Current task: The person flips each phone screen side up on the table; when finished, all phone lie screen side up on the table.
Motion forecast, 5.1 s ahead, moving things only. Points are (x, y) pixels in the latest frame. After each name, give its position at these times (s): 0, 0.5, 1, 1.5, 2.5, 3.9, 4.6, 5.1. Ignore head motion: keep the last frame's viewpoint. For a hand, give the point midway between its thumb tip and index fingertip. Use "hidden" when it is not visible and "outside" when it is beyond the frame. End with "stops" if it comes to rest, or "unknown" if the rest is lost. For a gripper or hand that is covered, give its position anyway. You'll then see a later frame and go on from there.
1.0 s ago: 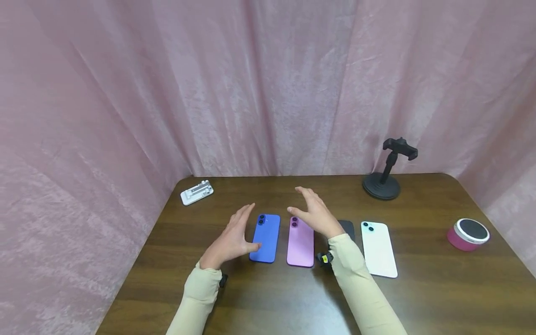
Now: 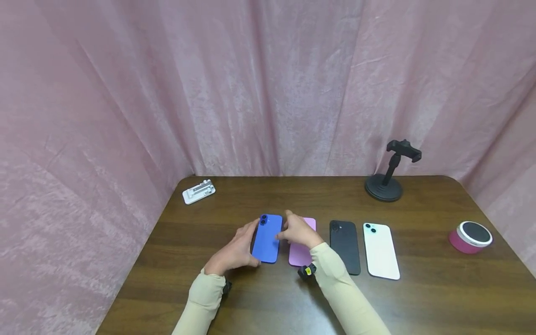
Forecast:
blue phone: (267, 238) (267, 238) (266, 238) (266, 236) (265, 233) (255, 229) (259, 232) (259, 232)
left hand: (258, 240) (259, 243) (259, 247) (258, 245) (265, 239) (255, 228) (253, 232) (252, 233)
right hand: (277, 223) (273, 225) (271, 229) (271, 223) (268, 220) (257, 216) (258, 224) (265, 229)

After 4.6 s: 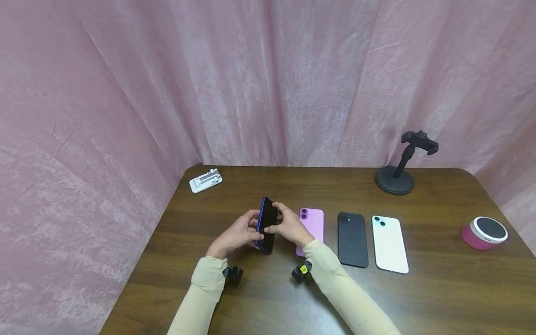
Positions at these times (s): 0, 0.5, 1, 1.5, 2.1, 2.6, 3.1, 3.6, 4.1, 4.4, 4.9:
left hand: (261, 224) (259, 224) (260, 229) (259, 232) (260, 232) (260, 228) (265, 217) (287, 217) (301, 230) (301, 237) (301, 239)
right hand: (266, 216) (272, 220) (275, 221) (276, 222) (276, 221) (274, 219) (284, 212) (301, 208) (308, 211) (312, 216) (312, 216)

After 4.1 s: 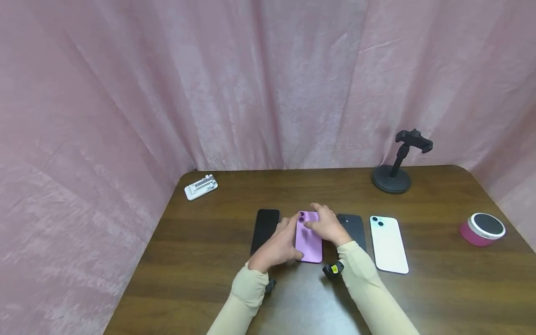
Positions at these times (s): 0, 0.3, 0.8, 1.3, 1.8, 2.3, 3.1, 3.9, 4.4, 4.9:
pink phone: (309, 236) (309, 236) (309, 236) (308, 237) (308, 235) (308, 233) (305, 232) (300, 230) (302, 234) (301, 234)
left hand: (299, 233) (300, 241) (299, 242) (299, 244) (300, 245) (302, 245) (308, 234) (301, 230) (294, 232) (292, 235)
right hand: (306, 214) (309, 218) (309, 218) (308, 219) (310, 213) (308, 209) (302, 210) (300, 217) (300, 223) (307, 225)

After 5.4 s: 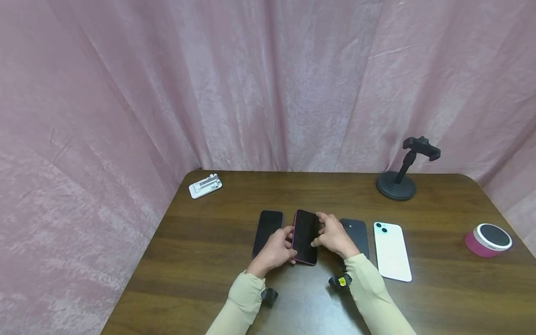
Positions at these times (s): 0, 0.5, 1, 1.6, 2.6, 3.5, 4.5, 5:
left hand: (294, 240) (294, 242) (295, 242) (297, 240) (333, 245) (344, 255) stops
right hand: (312, 228) (313, 229) (315, 232) (313, 230) (337, 218) (349, 222) stops

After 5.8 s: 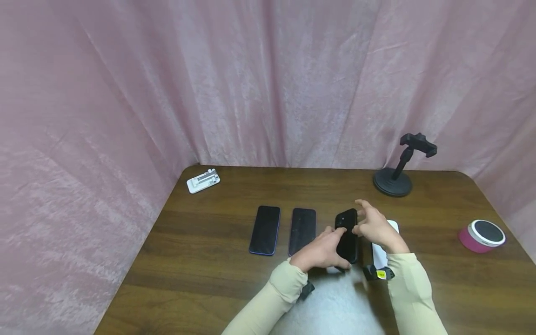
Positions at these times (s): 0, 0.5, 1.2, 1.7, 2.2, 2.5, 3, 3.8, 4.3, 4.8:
left hand: (345, 247) (345, 239) (342, 234) (334, 238) (331, 237) (331, 240) (332, 237) (333, 235) (335, 239) (339, 240)
right hand: (352, 215) (344, 215) (337, 214) (333, 218) (337, 222) (338, 224) (340, 225) (345, 229) (348, 239) (349, 239)

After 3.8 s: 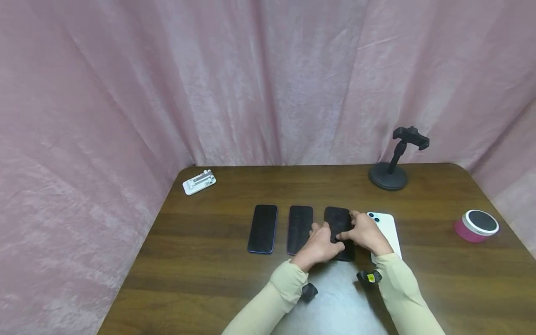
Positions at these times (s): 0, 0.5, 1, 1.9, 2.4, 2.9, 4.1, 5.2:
left hand: (330, 231) (333, 235) (336, 236) (368, 237) (375, 250) (374, 250) (371, 249) (382, 248)
right hand: (342, 224) (345, 234) (346, 234) (382, 218) (385, 223) (383, 227) (383, 220) (388, 218)

